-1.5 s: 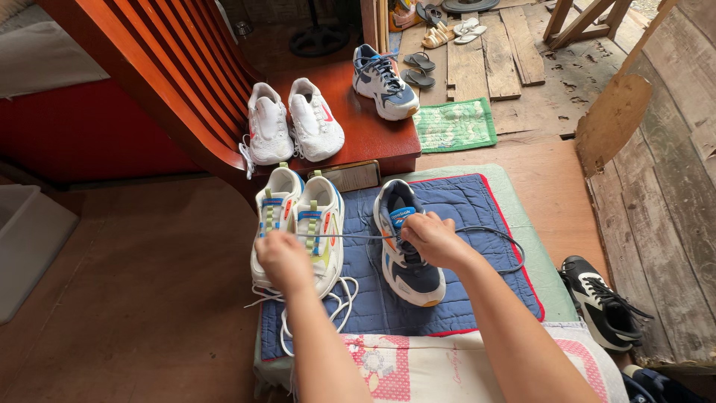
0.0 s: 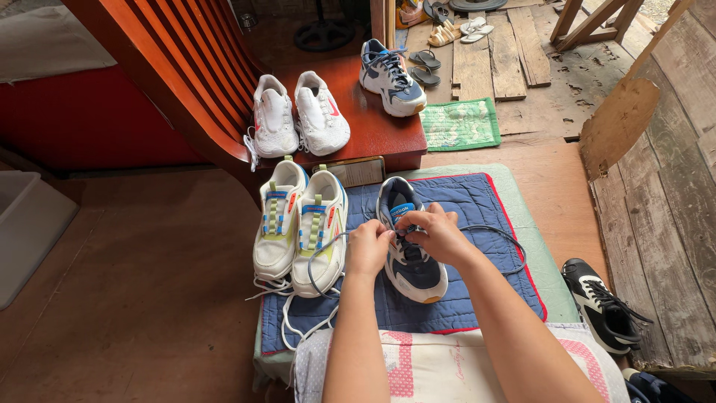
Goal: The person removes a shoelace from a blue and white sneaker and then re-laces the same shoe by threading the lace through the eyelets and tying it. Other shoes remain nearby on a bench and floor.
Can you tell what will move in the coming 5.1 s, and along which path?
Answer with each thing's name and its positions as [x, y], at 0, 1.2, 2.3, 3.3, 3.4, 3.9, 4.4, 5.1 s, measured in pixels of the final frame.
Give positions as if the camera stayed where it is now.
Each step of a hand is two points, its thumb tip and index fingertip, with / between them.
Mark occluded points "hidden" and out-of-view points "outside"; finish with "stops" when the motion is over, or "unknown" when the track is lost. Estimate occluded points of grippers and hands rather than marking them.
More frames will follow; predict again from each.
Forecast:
dark blue shoelace: [395, 231] [396, 234] [407, 234] [409, 238] [409, 238] [409, 238] [407, 235] [418, 235]
left hand: [393, 232]/[386, 235] [387, 237]/[391, 232] [397, 227]/[384, 215] [384, 225]/[388, 211] [386, 224]/[390, 207] [394, 224]/[396, 217] [384, 228]/[378, 236] [401, 237]/[406, 228]
right hand: [405, 240]/[401, 230] [412, 237]/[405, 225] [407, 217]/[409, 209] [418, 217]/[420, 210] [420, 218]/[422, 211] [420, 216]/[416, 207] [430, 207]/[425, 197] [439, 245]/[432, 242]

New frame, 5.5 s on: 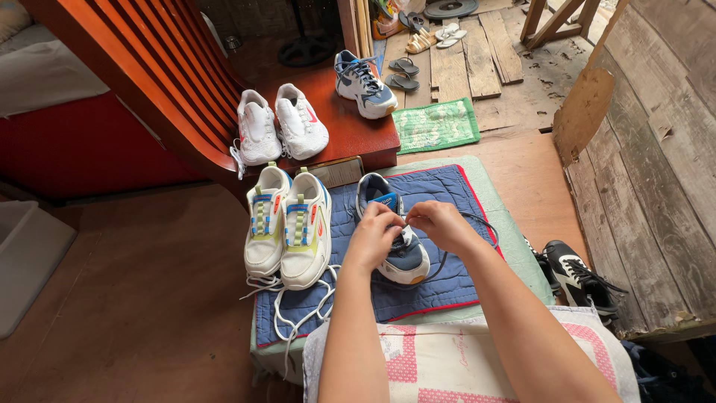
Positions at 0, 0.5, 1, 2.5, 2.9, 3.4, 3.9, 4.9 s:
dark blue shoelace: [404, 224] [392, 221] [385, 222] [390, 210] [384, 213] [396, 207] [388, 214] [384, 206]
left hand: [400, 227]/[400, 223] [381, 210]/[381, 216] [381, 204]/[378, 214] [390, 194]/[387, 198] [288, 199]/[279, 202] [387, 196]/[389, 191] [367, 210]/[369, 208] [365, 204]/[370, 203]
right hand: [410, 222]/[407, 217] [400, 214]/[397, 212] [386, 212]/[383, 205] [398, 198]/[383, 185] [408, 207]/[407, 197] [406, 199]/[407, 193] [411, 202]/[416, 200] [425, 196]/[423, 194]

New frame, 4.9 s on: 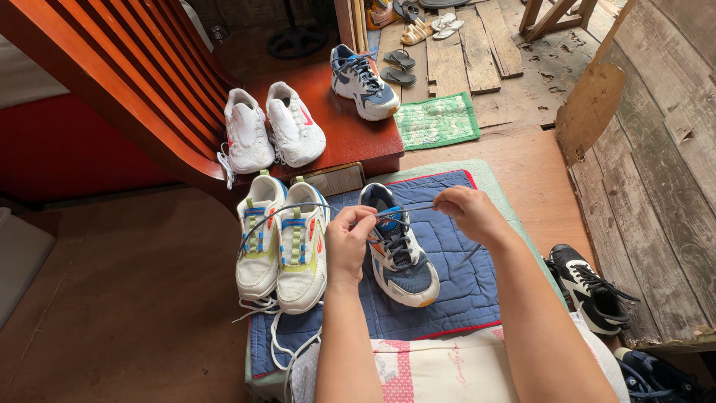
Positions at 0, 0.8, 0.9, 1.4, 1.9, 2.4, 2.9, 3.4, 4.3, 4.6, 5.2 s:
dark blue shoelace: [390, 217] [395, 227] [394, 228] [398, 226] [389, 215] [405, 216] [403, 224] [405, 228] [407, 226] [403, 224] [398, 229]
left hand: [371, 218]/[376, 216] [364, 221]/[371, 226] [371, 217]/[376, 222] [384, 230]/[386, 233] [334, 238]/[332, 234] [403, 209]/[402, 208] [393, 220]/[393, 223] [403, 227]/[399, 225] [399, 221]/[401, 221] stops
right hand: [435, 208]/[433, 205] [435, 213]/[432, 211] [427, 214]/[424, 212] [413, 222]/[412, 220] [438, 212]/[435, 218] [418, 202]/[415, 205] [410, 212]/[410, 212] [411, 212]/[409, 212] [410, 218]/[408, 217] [420, 210]/[421, 214] [423, 213]/[425, 201]

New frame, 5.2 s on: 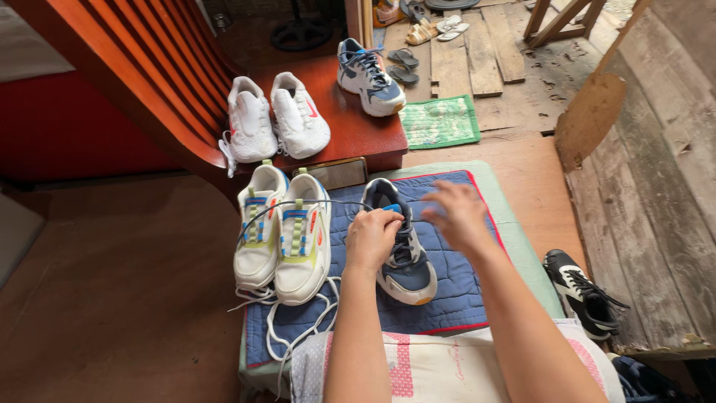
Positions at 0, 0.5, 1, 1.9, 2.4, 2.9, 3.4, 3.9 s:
white sneaker with lime and blue trim: [302, 237] [304, 238] [322, 248] [331, 264] [337, 262] [332, 260] [308, 240] [316, 237]
left hand: [398, 222]/[400, 220] [320, 227]/[308, 206] [338, 226]/[344, 218] [361, 235]/[355, 226] [369, 227]/[364, 224] [362, 230]/[352, 216] [329, 214]/[327, 202] [369, 221]/[381, 213]
right hand: [426, 212]/[428, 200] [411, 229]/[420, 233] [412, 228]/[421, 231] [410, 229]/[420, 227] [407, 228]/[419, 227] [407, 226]/[415, 225] [409, 223]/[414, 220] [417, 215]/[422, 218]

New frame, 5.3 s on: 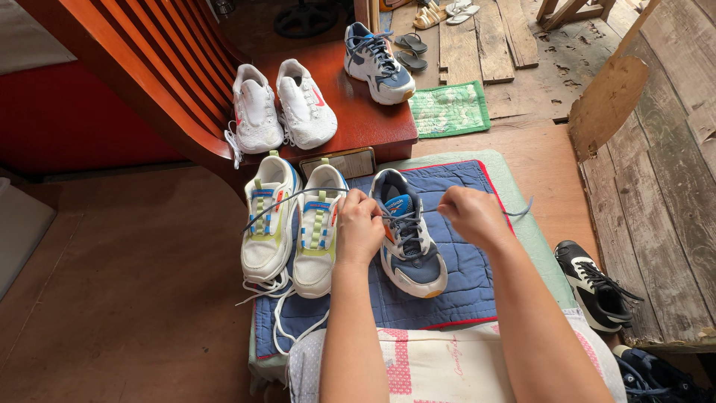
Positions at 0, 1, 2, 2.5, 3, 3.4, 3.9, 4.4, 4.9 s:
dark blue shoelace: [403, 218] [415, 220] [417, 222] [409, 221] [411, 222] [408, 221] [411, 222] stops
left hand: [375, 217]/[378, 219] [417, 221]/[415, 217] [414, 221]/[410, 222] [395, 214]/[401, 211] [399, 227]/[402, 225] [392, 212]/[389, 211] [399, 221]/[401, 215] stops
right hand: [439, 207]/[445, 205] [426, 216]/[430, 212] [427, 217]/[430, 215] [428, 218]/[429, 211] [423, 221]/[415, 209] [426, 217]/[420, 197] [422, 216]/[411, 202] [428, 215]/[423, 197] [426, 218]/[415, 202]

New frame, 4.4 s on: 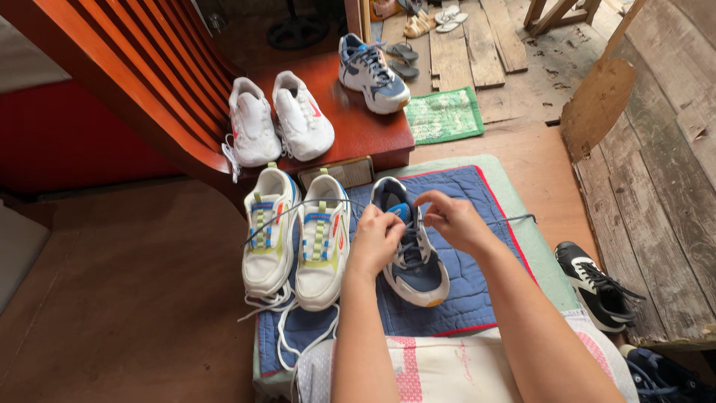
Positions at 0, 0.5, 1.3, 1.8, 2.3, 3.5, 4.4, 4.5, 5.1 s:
dark blue shoelace: [408, 227] [409, 231] [395, 223] [393, 222] [390, 219] [397, 229] [399, 214] [397, 213] [402, 228]
left hand: [402, 229]/[401, 226] [398, 231]/[399, 226] [348, 231]/[322, 208] [353, 231]/[350, 214] [369, 223]/[337, 203] [381, 220]/[378, 213] [402, 216]/[389, 209] [401, 215]/[393, 212] [380, 206]/[386, 212]
right hand: [424, 222]/[418, 204] [422, 224]/[411, 210] [401, 234]/[393, 217] [396, 236]/[390, 215] [390, 232]/[388, 213] [405, 239]/[394, 209] [408, 240]/[399, 207] [406, 244]/[396, 207] [431, 239]/[414, 219]

